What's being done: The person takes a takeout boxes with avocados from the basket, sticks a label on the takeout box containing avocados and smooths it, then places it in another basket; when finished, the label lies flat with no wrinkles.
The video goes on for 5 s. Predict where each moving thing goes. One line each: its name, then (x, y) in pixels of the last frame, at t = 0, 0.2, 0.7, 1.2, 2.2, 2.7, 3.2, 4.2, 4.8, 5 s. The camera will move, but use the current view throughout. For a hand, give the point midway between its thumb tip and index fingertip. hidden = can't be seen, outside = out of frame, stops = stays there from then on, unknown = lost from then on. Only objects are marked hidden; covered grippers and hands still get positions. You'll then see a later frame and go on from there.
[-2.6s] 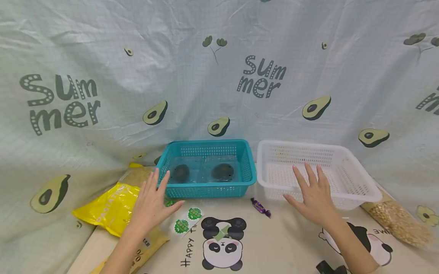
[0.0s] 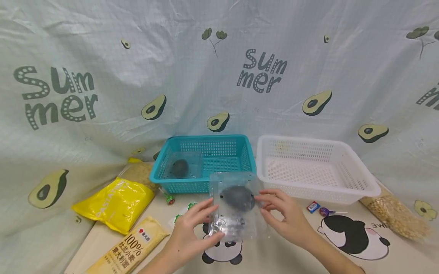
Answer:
clear takeout box with avocado: (236, 205) (236, 222) (233, 214) stops
white label backing sheet: (185, 214) (185, 214) (185, 214) (185, 214) (188, 214) (185, 215) (186, 204) (215, 212) (188, 206) (187, 217)
round green label: (193, 207) (193, 207) (193, 207) (193, 207) (193, 207) (191, 210) (192, 196) (225, 206) (232, 200) (234, 199)
round green label: (178, 219) (178, 219) (178, 219) (178, 219) hidden hidden (180, 210) (205, 219) (184, 211) (182, 222)
left hand: (218, 218) (219, 233) (214, 228) (194, 209) (187, 213) (182, 218) (185, 202) (200, 211) (178, 203) (176, 212)
right hand: (255, 204) (255, 219) (247, 215) (252, 211) (255, 210) (254, 212) (249, 210) (227, 203) (236, 197) (238, 199)

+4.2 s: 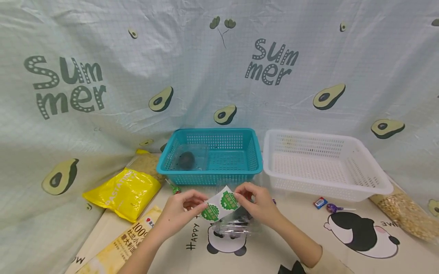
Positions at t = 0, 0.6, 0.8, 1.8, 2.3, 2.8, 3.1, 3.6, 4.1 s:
white label backing sheet: (220, 205) (194, 199) (192, 209) (189, 211) stops
round green label: (230, 200) (237, 194) (239, 194) (236, 195) (237, 199) stops
round green label: (211, 212) (190, 203) (187, 214) stops
left hand: (205, 203) (184, 195) (182, 204) (227, 192) (229, 194) (231, 196) (234, 208) (226, 208) (225, 219)
right hand: (232, 196) (242, 191) (244, 194) (240, 195) (241, 198) (239, 197) (233, 206) (241, 209) (249, 217)

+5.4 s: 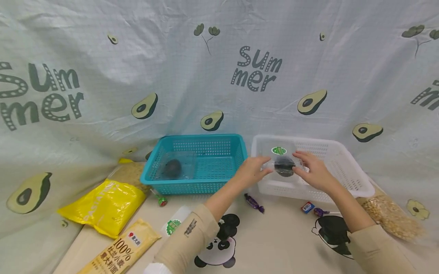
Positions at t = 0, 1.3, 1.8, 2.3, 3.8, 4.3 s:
clear takeout box with avocado: (283, 162) (276, 168) stops
clear takeout box with avocado: (177, 167) (177, 167) (175, 167) (179, 166) (222, 219) (222, 217)
round green label: (279, 151) (275, 163) stops
left hand: (269, 165) (199, 170) (160, 167) (169, 169) (204, 245) (204, 235)
right hand: (290, 162) (237, 169) (189, 168) (186, 167) (240, 238) (237, 232)

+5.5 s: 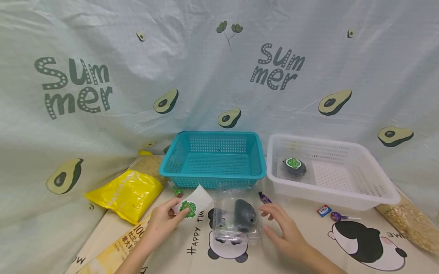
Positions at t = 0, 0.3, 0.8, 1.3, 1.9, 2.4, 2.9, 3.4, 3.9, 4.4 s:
white label backing sheet: (193, 203) (221, 206) (227, 209) (225, 204) (209, 198) (186, 209) stops
round green label: (187, 209) (213, 213) (226, 215) (230, 214) (235, 211) (239, 209) (236, 203) stops
left hand: (187, 208) (211, 211) (225, 213) (214, 208) (191, 200) (172, 210) (209, 201) (227, 199) (227, 198) (233, 201)
right hand: (256, 216) (237, 213) (230, 213) (234, 212) (240, 210) (244, 208) (240, 203) (241, 200) (241, 201) (238, 201)

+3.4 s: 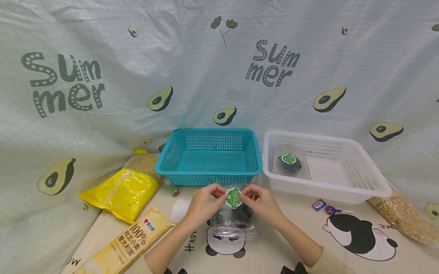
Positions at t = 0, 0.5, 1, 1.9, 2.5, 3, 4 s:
clear takeout box with avocado: (234, 212) (234, 212) (234, 212) (234, 210) (240, 212) (277, 185) (332, 162)
round green label: (234, 198) (234, 199) (234, 200) (234, 200) (240, 204) (276, 176) (329, 151)
left hand: (224, 196) (224, 196) (229, 199) (220, 214) (227, 228) (259, 200) (317, 165)
right hand: (238, 197) (237, 198) (235, 198) (243, 208) (252, 224) (293, 201) (350, 159)

